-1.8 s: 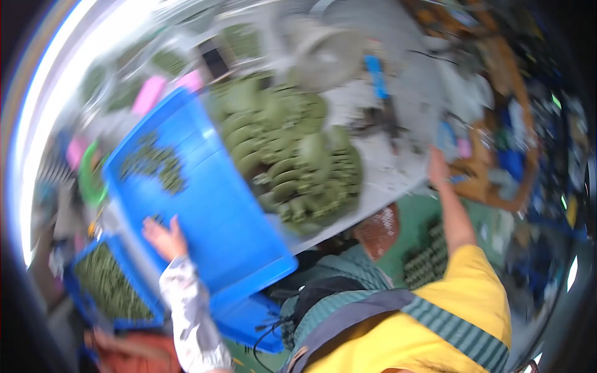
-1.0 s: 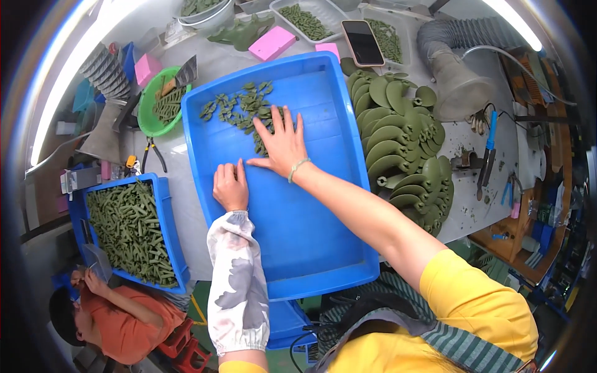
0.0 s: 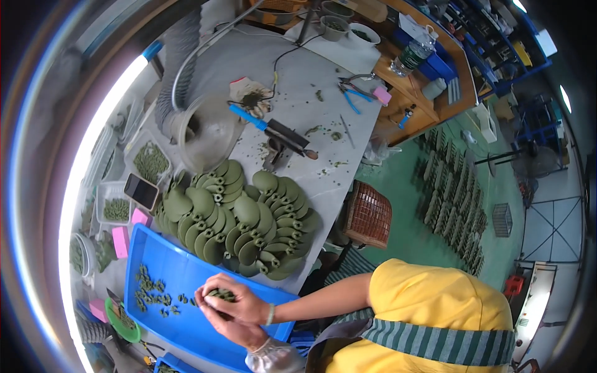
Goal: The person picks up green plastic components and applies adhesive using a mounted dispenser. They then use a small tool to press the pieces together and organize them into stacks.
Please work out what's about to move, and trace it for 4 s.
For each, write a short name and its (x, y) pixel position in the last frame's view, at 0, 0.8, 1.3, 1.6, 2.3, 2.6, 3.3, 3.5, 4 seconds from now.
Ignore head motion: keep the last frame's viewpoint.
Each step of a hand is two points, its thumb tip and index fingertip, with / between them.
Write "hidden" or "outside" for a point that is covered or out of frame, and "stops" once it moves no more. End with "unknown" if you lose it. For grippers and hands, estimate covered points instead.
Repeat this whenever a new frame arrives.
handful of small green plastic pieces: (220, 297) (357, 136) (354, 133) (347, 136) (325, 127) stops
handful of small green plastic pieces: (151, 292) (151, 292) (151, 292) (151, 292) (151, 292) (151, 292) (153, 292) (158, 297) (163, 298)
left hand: (209, 303)/(204, 288) (340, 143)/(348, 140) (342, 138)/(349, 132) (334, 136)/(342, 133) (356, 134)/(337, 127) (308, 236)/(312, 227) (162, 294)/(141, 301) (143, 297)/(135, 294) (153, 303)/(151, 298)
right hand: (210, 300)/(207, 295) (349, 131)/(352, 135) (347, 121)/(347, 129) (343, 127)/(342, 133) (340, 105)/(329, 107) (367, 149)/(359, 150) (141, 283)/(136, 275) (145, 293)/(142, 287) (169, 309)/(147, 297)

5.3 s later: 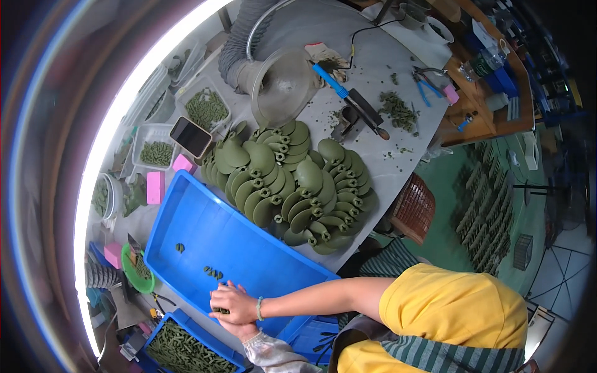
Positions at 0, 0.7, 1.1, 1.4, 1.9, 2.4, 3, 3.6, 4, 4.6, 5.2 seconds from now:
handful of small green plastic pieces: (224, 311) (254, 322) (265, 334) (271, 332) (386, 215) (417, 131) (403, 124) (405, 105) (397, 108) hidden hidden
small bunch of green plastic pieces: (214, 273) (214, 273) (214, 273) (214, 273) (214, 273) (214, 273) (214, 273) (214, 273) (214, 273) (214, 273) (223, 285)
left hand: (223, 297)/(228, 286) (242, 306)/(250, 295) (248, 313)/(257, 303) (261, 311)/(273, 301) (377, 198)/(390, 189) (411, 124)/(414, 128) (396, 112)/(402, 117) (410, 95)/(395, 99) (445, 180)/(444, 170) (241, 304)/(226, 306) (194, 275)/(190, 270)
right hand: (213, 315)/(216, 307) (241, 329)/(241, 324) (260, 352)/(267, 339) (252, 343)/(260, 333) (389, 198)/(398, 200) (426, 109)/(424, 126) (415, 102)/(408, 111) (412, 86)/(403, 89) (417, 87)/(405, 87) (299, 287)/(294, 281) (231, 289)/(229, 286)

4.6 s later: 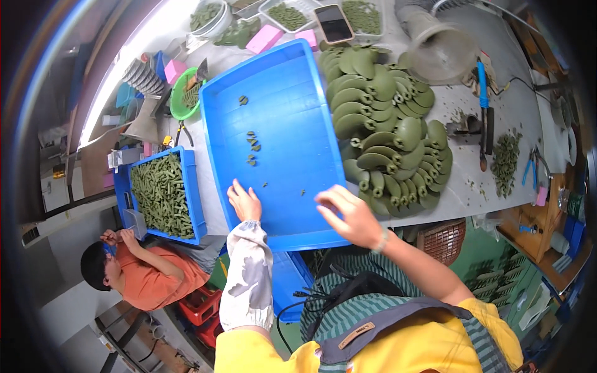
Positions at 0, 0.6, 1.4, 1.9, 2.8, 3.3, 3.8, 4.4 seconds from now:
small bunch of green plastic pieces: (253, 145) (251, 160) (297, 160) (418, 205) (516, 216) (509, 230) (501, 251) hidden
tiny green plastic scrap: (303, 192) (303, 192) (303, 192) (303, 192) (289, 187) (265, 183) hidden hidden
left hand: (249, 189)/(235, 180) (233, 133)/(232, 127) (283, 140)/(289, 149) (432, 207)/(440, 184) (290, 188)/(288, 186) (269, 183)/(266, 181) (176, 128)/(174, 125) (254, 228)/(258, 215)
right hand: (322, 211)/(323, 203) (253, 168)/(254, 165) (300, 142)/(291, 145) (423, 191)/(410, 174) (524, 204)/(519, 210) (516, 217)/(513, 221) (512, 228)/(508, 228) (533, 179)/(526, 185)

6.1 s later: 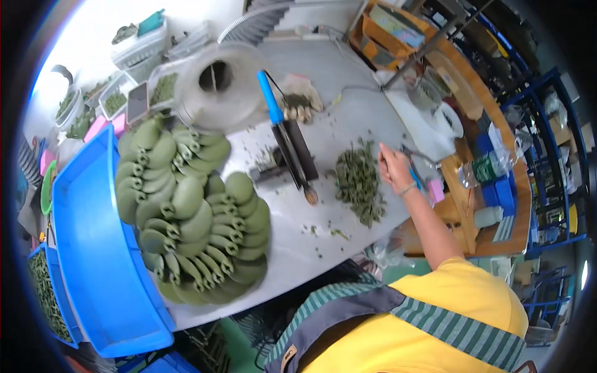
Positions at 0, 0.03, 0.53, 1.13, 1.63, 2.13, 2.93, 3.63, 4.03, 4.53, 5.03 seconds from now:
left hand: (255, 337)/(252, 339) (254, 339)/(252, 340) (279, 342)/(274, 334) (291, 334)/(288, 324) (280, 364)/(280, 354) (366, 286)/(367, 274) (295, 283)/(296, 273) (227, 272)/(224, 259) (161, 240)/(137, 212) (162, 238)/(147, 223) (154, 242)/(141, 227)
right hand: (382, 145)/(383, 163) (381, 145)/(381, 163) (381, 156)/(373, 163) (379, 153)/(370, 155) (360, 163)/(354, 157) (390, 196)/(384, 193) (381, 208)/(382, 199) (390, 200)/(391, 194) stops

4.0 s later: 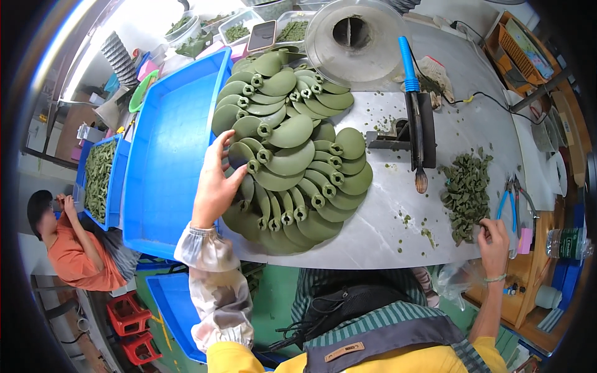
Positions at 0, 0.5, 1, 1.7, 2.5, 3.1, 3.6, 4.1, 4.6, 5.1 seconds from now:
stack of green plastic propellers: (271, 151) (272, 146) (266, 144) (325, 192) (320, 201) (333, 230) (395, 244) (395, 240) (392, 258) (391, 262)
left hand: (247, 168)/(233, 132) (248, 165)/(238, 147) (238, 165)/(231, 147) (297, 241)/(270, 215) (299, 247)/(278, 227) (292, 262)/(274, 233) (354, 260)/(352, 233) (357, 255)/(354, 232) (355, 267)/(355, 243) (352, 272)/(353, 249)
right hand: (484, 230)/(485, 222) (485, 230)/(486, 223) (484, 228)/(486, 222) (341, 255)/(351, 221) (337, 250)/(340, 235) (450, 232)/(454, 228) (477, 229)/(479, 224) (487, 230)/(490, 224) (428, 77)/(428, 83) (402, 67)/(400, 72)

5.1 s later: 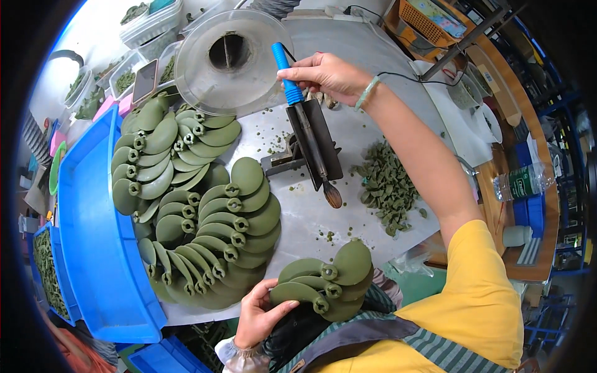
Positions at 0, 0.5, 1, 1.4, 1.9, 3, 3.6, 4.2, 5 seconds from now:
stack of green plastic propellers: (328, 284) (323, 283) (318, 277) (316, 276) (317, 274) (320, 277) (315, 272) (323, 260) (319, 256)
single small green plastic piece: hidden hidden hidden hidden hidden hidden (423, 213) (411, 201) (372, 217)
left hand: (295, 305)/(287, 282) (291, 302)/(281, 280) (289, 299)/(279, 277) (289, 298)/(277, 277) (290, 296)/(278, 275) (290, 298)/(280, 277) (286, 293)/(278, 274) (294, 285)/(285, 263) (295, 285)/(274, 259)
right hand: (281, 76)/(283, 81) (339, 156)/(327, 142) (337, 156)/(339, 145) (338, 153)/(339, 141) (345, 146)/(342, 136) (281, 77)/(285, 85) (425, 210)/(427, 206) (418, 205)/(413, 194) (379, 223)/(377, 212)

